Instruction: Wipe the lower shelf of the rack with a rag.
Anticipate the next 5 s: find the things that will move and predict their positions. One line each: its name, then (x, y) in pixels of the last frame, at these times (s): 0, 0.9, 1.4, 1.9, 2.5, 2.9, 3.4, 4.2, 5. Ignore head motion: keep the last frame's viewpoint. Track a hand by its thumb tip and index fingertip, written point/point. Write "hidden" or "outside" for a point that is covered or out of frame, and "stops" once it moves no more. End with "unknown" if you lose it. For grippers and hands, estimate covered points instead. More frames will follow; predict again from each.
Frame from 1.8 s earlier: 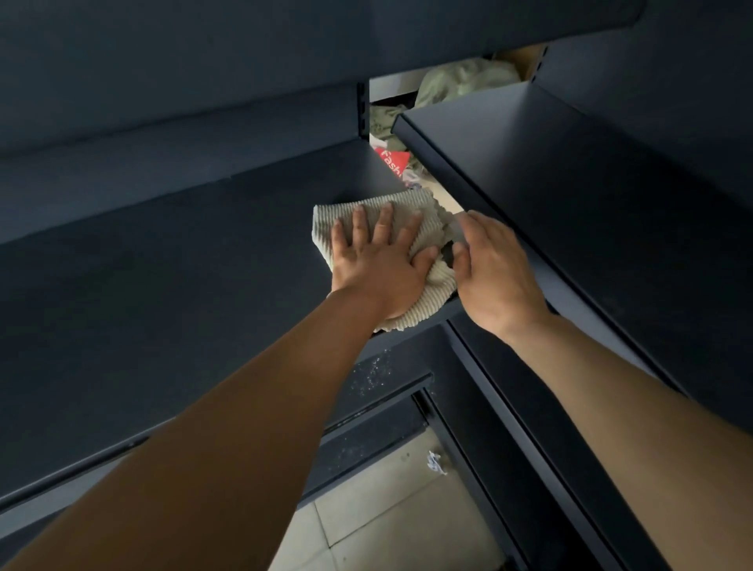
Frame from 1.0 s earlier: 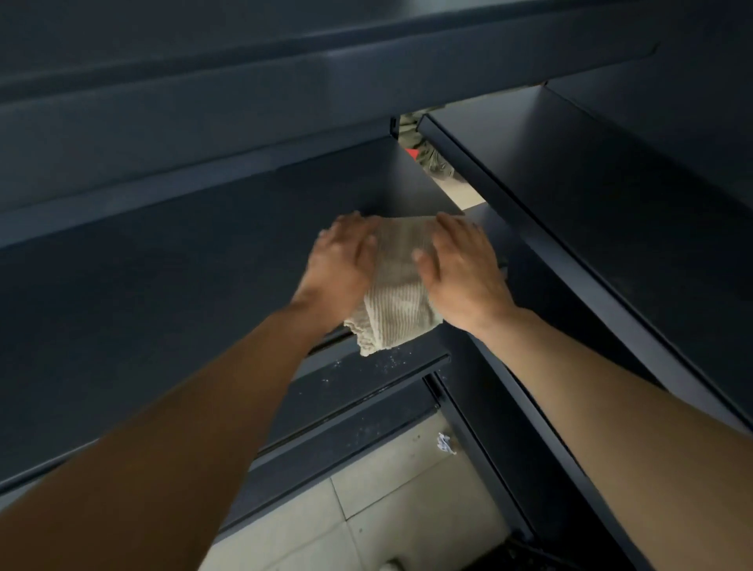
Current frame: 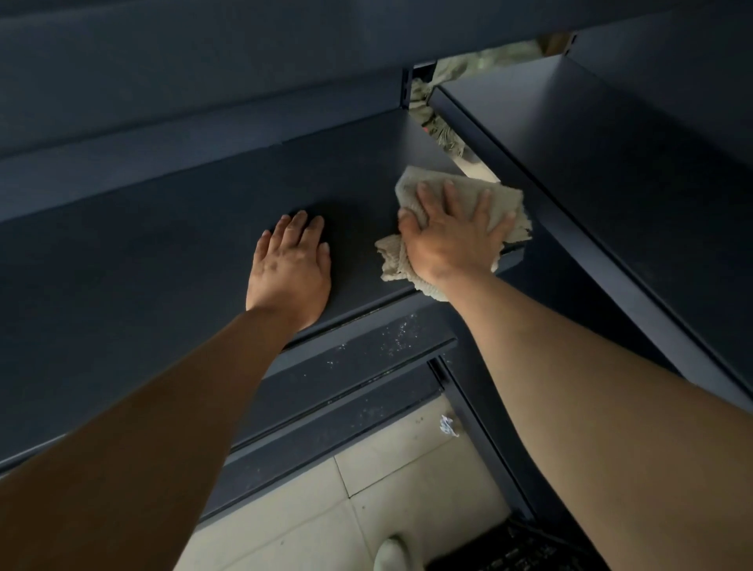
beige ribbed rag: (453, 231) (329, 312) (285, 436) (322, 437) (337, 376) (347, 370) (376, 343) (427, 313) (360, 337)
left hand: (321, 239)/(314, 210) (202, 308)/(212, 274) (145, 443)/(171, 392) (234, 456)/(246, 433) (282, 391)/(283, 365) (293, 376)/(292, 353) (322, 356)/(322, 335) (371, 338)/(369, 325) (301, 362)/(300, 347)
right hand: (407, 208)/(425, 179) (283, 303)/(306, 278) (274, 456)/(269, 400) (313, 443)/(309, 408) (309, 375)/(320, 353) (316, 363)/(321, 339) (345, 336)/(351, 313) (406, 303)/(411, 284) (331, 338)/(333, 315)

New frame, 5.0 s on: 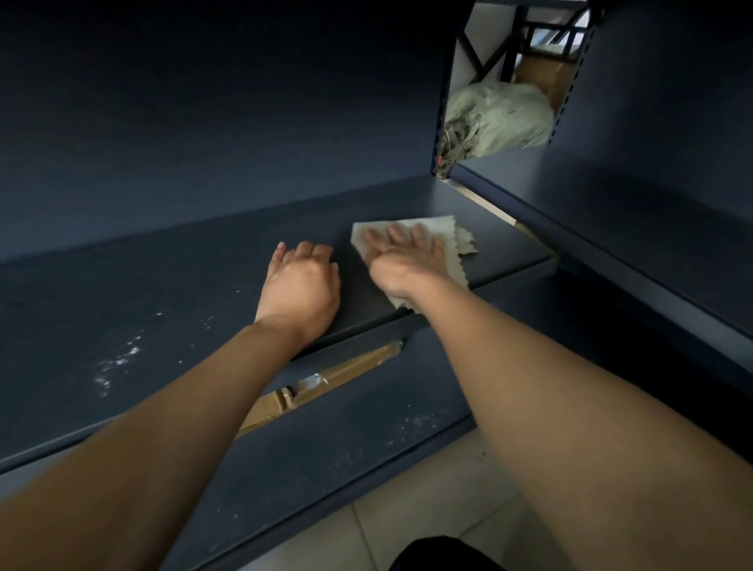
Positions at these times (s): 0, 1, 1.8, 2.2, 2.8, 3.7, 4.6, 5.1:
beige ribbed rag: (413, 257) (322, 281) (198, 304) (254, 297) (119, 353) (179, 274) outside (41, 356)
left hand: (329, 261)/(326, 251) (104, 328)/(111, 322) (60, 339)/(73, 327) (52, 347)/(70, 335) outside (15, 346)/(37, 321) outside outside
right hand: (371, 251)/(372, 228) (272, 273)/(279, 247) (137, 305)/(144, 273) (201, 293)/(207, 263) (45, 362)/(55, 316) (123, 275)/(127, 250) outside outside

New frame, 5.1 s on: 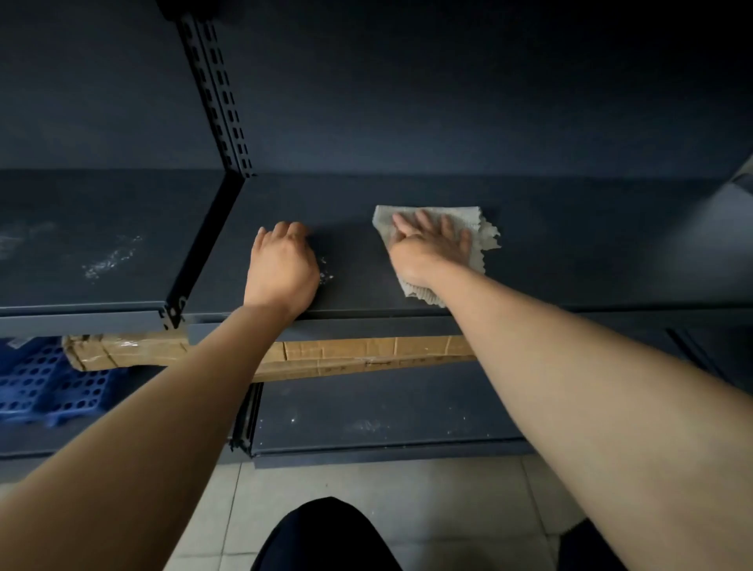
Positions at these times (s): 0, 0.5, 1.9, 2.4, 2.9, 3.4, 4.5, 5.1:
beige ribbed rag: (433, 248) (404, 250) (345, 224) (295, 244) (322, 265) (261, 271) (270, 232) (267, 252)
left hand: (298, 244)/(301, 231) (294, 245)/(300, 233) (269, 247)/(267, 238) (196, 241)/(215, 216) (172, 266)/(199, 240) (155, 272)/(190, 241) (155, 268)/(191, 241) (140, 274)/(182, 240)
right hand: (399, 233)/(399, 210) (367, 237)/(368, 211) (306, 219)/(302, 197) (246, 235)/(261, 212) (280, 244)/(300, 221) (222, 248)/(246, 220) (227, 219)/(239, 194) (239, 241)/(248, 208)

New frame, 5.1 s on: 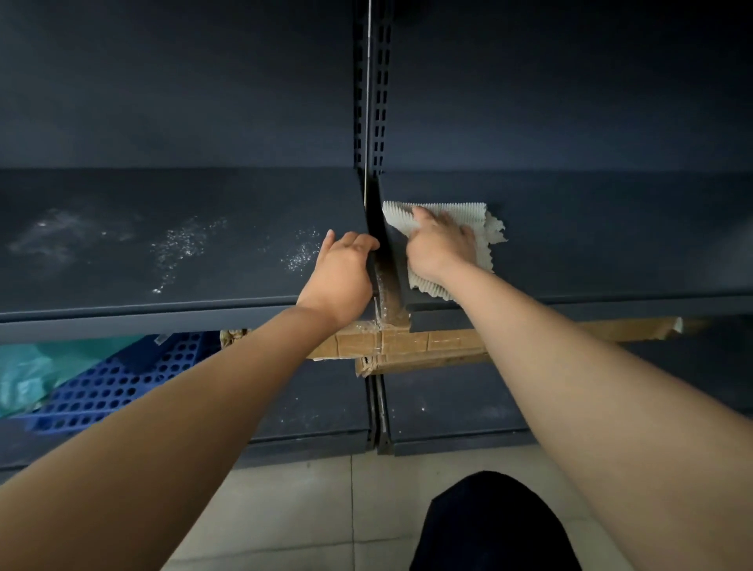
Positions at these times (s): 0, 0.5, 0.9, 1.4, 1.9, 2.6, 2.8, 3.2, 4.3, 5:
beige ribbed rag: (442, 245) (336, 257) (328, 254) (339, 228) (320, 239) (250, 224) (226, 217) (227, 243) (154, 242) (175, 244)
left hand: (344, 267)/(372, 234) (219, 265)/(241, 234) (214, 257)/(233, 229) (230, 251)/(250, 227) (202, 248)/(228, 222) (96, 250)/(119, 229) (91, 248)/(114, 228) (81, 249)/(106, 229) (30, 241)/(62, 221) (48, 241)/(71, 226)
right hand: (422, 235)/(417, 203) (295, 252)/(292, 227) (290, 233)/(299, 210) (308, 211)/(316, 189) (278, 223)/(293, 199) (206, 210)/(217, 187) (183, 205)/(191, 184) (184, 227)/(189, 201) (107, 221)/(128, 196) (127, 223)/(148, 197)

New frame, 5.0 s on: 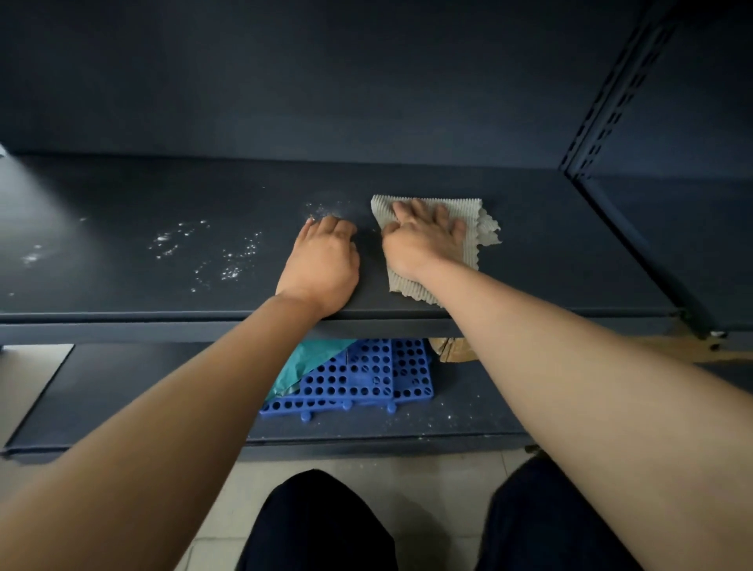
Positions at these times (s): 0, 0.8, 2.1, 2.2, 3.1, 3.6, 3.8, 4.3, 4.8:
beige ribbed rag: (431, 245) (395, 202) (381, 234) (371, 238) (288, 212) (228, 245) (224, 227) (215, 237) (165, 239)
left hand: (348, 239)/(351, 224) (332, 236)/(334, 217) (255, 243)/(272, 212) (231, 245)/(251, 215) (171, 232)/(190, 209) (89, 242)/(110, 214) (84, 241)/(105, 214) (85, 241)/(108, 216) (8, 247)/(44, 223)
right hand: (397, 223)/(400, 196) (360, 190)/(354, 169) (350, 218)/(349, 190) (335, 224)/(337, 192) (250, 198)/(252, 172) (175, 237)/(191, 196) (176, 219)/(183, 182) (166, 227)/(173, 191) (108, 229)/(127, 193)

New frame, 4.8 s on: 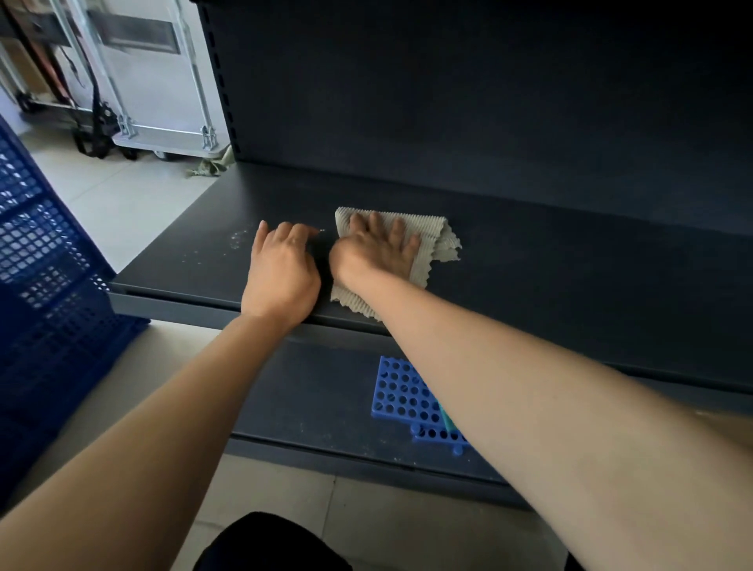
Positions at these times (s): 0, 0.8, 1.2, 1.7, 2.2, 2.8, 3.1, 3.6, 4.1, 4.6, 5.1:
beige ribbed rag: (389, 259) (360, 235) (368, 247) (437, 271) (334, 258) (305, 224) (309, 242) (291, 243) (274, 243) (262, 225) (229, 241)
left hand: (298, 252)/(311, 232) (278, 247)/(290, 227) (277, 247)/(285, 226) (284, 249)/(288, 239) (192, 234)/(207, 217) (185, 227)/(201, 211) (181, 228)/(198, 214) (145, 243)/(165, 230) (134, 244)/(161, 227) (132, 244)/(158, 225) (110, 244)/(121, 222)
right hand: (352, 244)/(361, 212) (329, 220)/(325, 194) (335, 230)/(332, 204) (402, 254)/(400, 222) (289, 243)/(295, 207) (267, 210)/(265, 185) (270, 227)/(270, 197) (248, 230)/(255, 195) (230, 230)/(234, 195) (218, 210)/(220, 185) (176, 234)/(170, 215)

